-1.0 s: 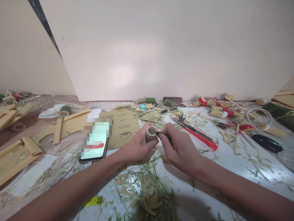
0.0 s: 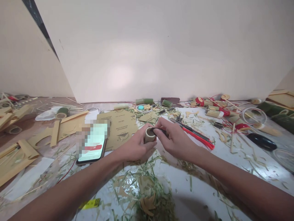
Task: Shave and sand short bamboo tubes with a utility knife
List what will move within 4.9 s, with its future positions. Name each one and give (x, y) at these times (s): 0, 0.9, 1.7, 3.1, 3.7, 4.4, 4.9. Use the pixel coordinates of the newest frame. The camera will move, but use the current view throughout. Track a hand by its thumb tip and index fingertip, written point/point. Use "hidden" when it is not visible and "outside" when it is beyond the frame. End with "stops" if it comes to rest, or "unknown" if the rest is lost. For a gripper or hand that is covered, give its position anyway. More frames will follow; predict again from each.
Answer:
short peeled bamboo tube: (150, 135) (147, 138) (147, 136) (150, 139) (142, 137) (145, 137) (150, 135)
folded black sandpaper piece: (155, 130) hidden (173, 135) (173, 135) (173, 135) (173, 135) (168, 131)
red utility knife: (195, 134) (195, 134) (191, 130) (179, 124) (179, 122) (184, 123) (187, 124)
left hand: (159, 142)/(158, 134) (153, 151)/(155, 137) (156, 136)/(152, 135) (159, 145)/(155, 146) (142, 122)/(148, 137) (148, 127)/(150, 133) (156, 140)/(157, 130)
right hand: (154, 130)/(157, 134) (151, 143)/(153, 147) (187, 130)/(192, 128) (173, 124)/(186, 124) (170, 120)/(175, 126) (174, 123)/(178, 122) (170, 129)/(175, 133)

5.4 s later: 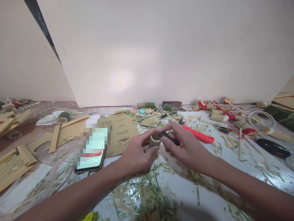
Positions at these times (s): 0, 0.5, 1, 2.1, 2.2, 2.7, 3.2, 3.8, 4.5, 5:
short peeled bamboo tube: (155, 141) (153, 138) (152, 137) (153, 136) (155, 139) (154, 138) (149, 144) (147, 137) (144, 132) (148, 139)
folded black sandpaper piece: (164, 136) (165, 138) (160, 133) (159, 141) (167, 139) (171, 135) (173, 130) stops
red utility knife: (196, 133) (196, 133) (196, 133) (196, 133) (196, 133) (196, 133) (193, 129) (174, 140) (169, 136) (176, 133)
left hand: (158, 147)/(162, 132) (156, 143)/(157, 129) (157, 144)/(156, 132) (158, 145)/(157, 133) (158, 145)/(157, 134) (159, 145)/(156, 134) (156, 152)/(161, 139) (157, 144)/(154, 140) (155, 136)/(154, 136) (152, 141)/(153, 142)
right hand: (162, 138)/(161, 135) (162, 133)/(162, 134) (159, 128)/(164, 134) (163, 137)/(166, 142) (165, 134)/(168, 140) (164, 133)/(168, 136) (191, 132)/(198, 131) (179, 140)/(176, 152) (170, 140)/(172, 150) (171, 134)/(177, 141)

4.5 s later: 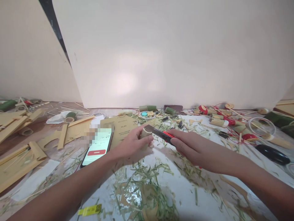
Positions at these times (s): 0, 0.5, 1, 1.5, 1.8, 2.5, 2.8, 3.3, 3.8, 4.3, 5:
short peeled bamboo tube: (147, 133) (150, 139) (148, 142) (148, 142) (147, 142) (146, 139) (147, 138) (148, 143) (147, 143) (147, 144) (149, 148)
red utility knife: (169, 137) (176, 134) (171, 144) (171, 148) (170, 149) (182, 127) (176, 133) (170, 148) (169, 147) (188, 124) (169, 147)
left hand: (156, 137)/(156, 136) (154, 141)/(155, 143) (153, 148)/(156, 139) (160, 156)/(150, 141) (160, 156)/(147, 143) (157, 147)/(148, 136) (156, 143)/(152, 135) (160, 156)/(152, 145) (161, 154)/(146, 148) (158, 149)/(146, 146) (158, 153)/(155, 148)
right hand: (169, 141)/(171, 150) (171, 135)/(177, 142) (168, 146)/(172, 148) (166, 151)/(173, 153) (166, 153)/(172, 154) (176, 126)/(177, 128) (172, 135)/(173, 136) (163, 150)/(173, 150) (163, 151)/(172, 151) (178, 123)/(186, 128) (163, 150)/(169, 148)

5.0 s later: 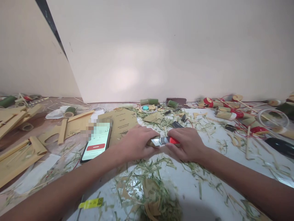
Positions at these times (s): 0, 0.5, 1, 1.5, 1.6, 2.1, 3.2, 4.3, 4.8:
left hand: (161, 147)/(157, 142) (161, 147)/(158, 140) (165, 149)/(152, 144) (164, 151)/(152, 146) (164, 150)/(151, 146) (163, 147)/(150, 143) (164, 151)/(149, 145) (163, 150)/(149, 144) (161, 144)/(149, 141)
right hand: (166, 144)/(172, 142) (168, 145)/(175, 145) (167, 146)/(177, 148) (166, 148)/(177, 150) (166, 148)/(178, 150) (166, 144)/(176, 147) (167, 147)/(178, 150) (166, 147)/(178, 149) (166, 143)/(176, 145)

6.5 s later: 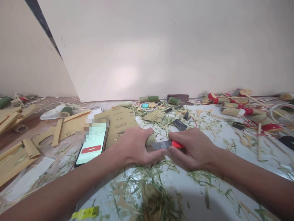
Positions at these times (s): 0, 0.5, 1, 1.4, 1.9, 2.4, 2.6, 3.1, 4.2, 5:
short peeled bamboo tube: (151, 141) (151, 142) (149, 136) (150, 137) (151, 138) (149, 135) stops
red utility knife: (176, 145) (175, 145) (174, 140) (179, 134) (176, 145) (174, 142) (174, 141) (189, 120) (174, 140) (176, 138)
left hand: (165, 151)/(148, 145) (164, 153)/(147, 147) (161, 140)/(146, 142) (165, 144)/(150, 138) (166, 149)/(149, 142) (164, 145)/(147, 141) (164, 142)/(147, 139) (163, 138)/(146, 138) (162, 141)/(146, 138) (164, 142)/(148, 138)
right hand: (170, 149)/(182, 150) (167, 150)/(181, 150) (168, 139)/(179, 144) (172, 134)/(181, 141) (169, 147)/(182, 149) (167, 143)/(178, 146) (166, 141)/(178, 146) (179, 120)/(187, 128) (168, 141)/(179, 147) (169, 138)/(179, 144)

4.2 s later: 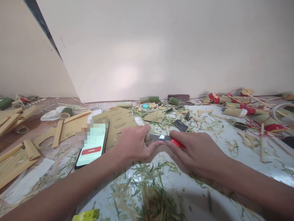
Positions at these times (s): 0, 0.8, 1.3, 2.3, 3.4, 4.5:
short peeled bamboo tube: (148, 136) (149, 136) (149, 136) (148, 129) (150, 136) (152, 142)
red utility knife: (175, 142) (177, 139) (173, 146) (176, 131) (184, 139) (177, 147)
left hand: (163, 142)/(147, 139) (165, 144)/(149, 139) (165, 147)/(148, 140) (157, 131)/(151, 126) (160, 143)/(158, 134) (164, 154)/(148, 148)
right hand: (169, 142)/(180, 149) (170, 140)/(180, 146) (169, 148)/(178, 153) (174, 128)/(182, 141) (176, 140)/(182, 145) (171, 150)/(181, 153)

